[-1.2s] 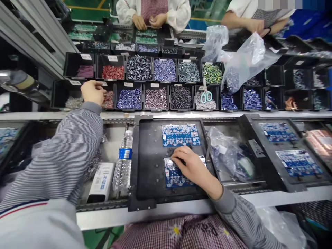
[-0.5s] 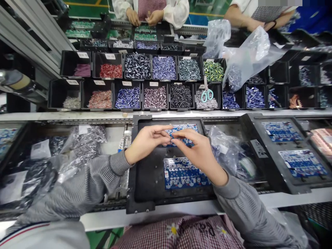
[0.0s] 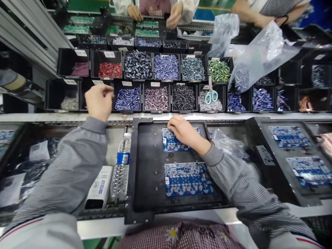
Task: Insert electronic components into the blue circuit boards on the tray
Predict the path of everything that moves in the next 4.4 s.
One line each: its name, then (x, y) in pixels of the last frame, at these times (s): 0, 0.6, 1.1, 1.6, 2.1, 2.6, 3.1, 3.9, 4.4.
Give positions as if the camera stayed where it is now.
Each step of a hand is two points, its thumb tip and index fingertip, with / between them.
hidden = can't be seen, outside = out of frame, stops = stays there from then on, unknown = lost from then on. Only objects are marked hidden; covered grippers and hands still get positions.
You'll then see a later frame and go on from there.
bunch of small blue capacitors: hidden (135, 92) (131, 87) (187, 183) (179, 188) (176, 190) (189, 191) (187, 186) (198, 186)
left hand: (115, 96)/(117, 92) (135, 100)/(138, 91) (131, 86)/(133, 84) (185, 188)/(188, 186) (179, 188)/(182, 187) (176, 190)/(178, 189) (185, 194)/(189, 193) (185, 189)/(186, 187) (199, 188)/(200, 186)
right hand: (171, 126)/(169, 131) (171, 129)/(168, 131) (210, 167)/(204, 166) (197, 186)/(189, 184) (188, 196)/(182, 198) (186, 195)/(178, 196) (197, 198)/(191, 198) (198, 193)/(194, 197) (214, 197)/(208, 197)

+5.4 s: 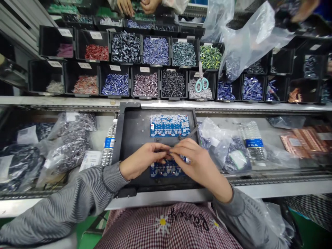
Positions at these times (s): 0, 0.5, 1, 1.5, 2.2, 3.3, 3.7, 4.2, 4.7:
bunch of small blue capacitors: (170, 151) (155, 134) (160, 135) (161, 133) hidden hidden hidden hidden hidden
left hand: (169, 156)/(174, 153) (154, 137)/(155, 137) (158, 135)/(160, 135) (159, 133)/(160, 136) (142, 88)/(145, 85) (180, 117)/(184, 116) (180, 120)/(185, 115) (180, 115)/(178, 120) (179, 119)/(181, 119)
right hand: (175, 153)/(168, 152) (162, 131)/(158, 134) (170, 131)/(167, 134) (171, 131)/(167, 134) (188, 127)/(182, 126) (188, 129)/(183, 131) (188, 116)/(184, 116) stops

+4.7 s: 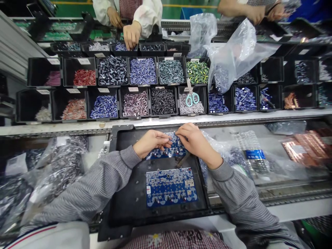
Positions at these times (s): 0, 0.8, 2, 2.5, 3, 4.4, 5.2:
left hand: (171, 141)/(173, 140) (171, 139)/(175, 137) (178, 145)/(180, 147) unknown
right hand: (179, 135)/(174, 137) (182, 134)/(180, 136) (180, 143)/(173, 142) (201, 172)/(197, 173) (196, 175)/(192, 176) (205, 169)/(201, 167) (199, 175)/(194, 176)

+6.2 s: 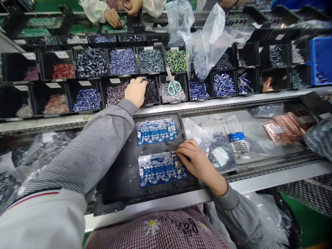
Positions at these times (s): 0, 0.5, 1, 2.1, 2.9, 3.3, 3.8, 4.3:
left hand: (142, 90)/(149, 86) (139, 80)/(143, 80) (169, 152)/(169, 146) (115, 63)/(117, 60) unknown
right hand: (180, 154)/(175, 155) (181, 155)/(172, 156) (180, 154)/(170, 155) (175, 120)/(172, 119) (169, 118)/(167, 122) stops

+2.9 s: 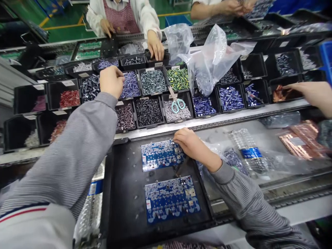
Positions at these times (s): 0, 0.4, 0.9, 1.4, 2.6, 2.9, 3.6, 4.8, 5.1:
bunch of large black capacitors: hidden hidden hidden hidden hidden hidden (168, 188) (144, 201) (144, 196)
right hand: (176, 140)/(174, 145) (177, 140)/(172, 142) (177, 139)/(175, 142) (176, 140)/(173, 143) (194, 179)/(189, 178) (189, 180)/(184, 181) (189, 183)/(185, 184) (151, 221)/(145, 225) (152, 222)/(143, 223)

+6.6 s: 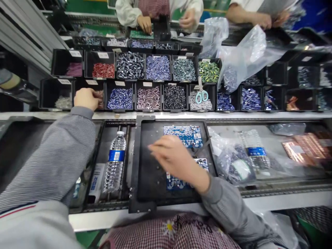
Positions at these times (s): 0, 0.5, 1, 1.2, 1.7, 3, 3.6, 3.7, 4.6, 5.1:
black tray with two blue circuit boards: (175, 159) (229, 153) (270, 153) stops
black tray with two blue circuit boards: (36, 158) (36, 158) (56, 169) (40, 174) (125, 167) (168, 159) stops
small reddish components: hidden hidden (88, 90) (85, 102) (132, 139) (162, 152) (166, 151) (166, 128) (163, 127) hidden
left hand: (105, 100)/(99, 98) (98, 97)/(96, 87) (89, 92)/(89, 92) (89, 102)/(89, 103) (135, 141)/(135, 141) (163, 152)/(162, 152) (166, 150)/(168, 151) (152, 125)/(155, 121) unknown
right hand: (153, 155)/(147, 152) (186, 167)/(191, 171) (87, 234)/(88, 216) (79, 237)/(76, 213) (151, 182)/(149, 175) (170, 161)/(167, 165) (171, 150)/(166, 150) (168, 131)/(166, 135) (164, 128)/(162, 128) (183, 163)/(176, 156)

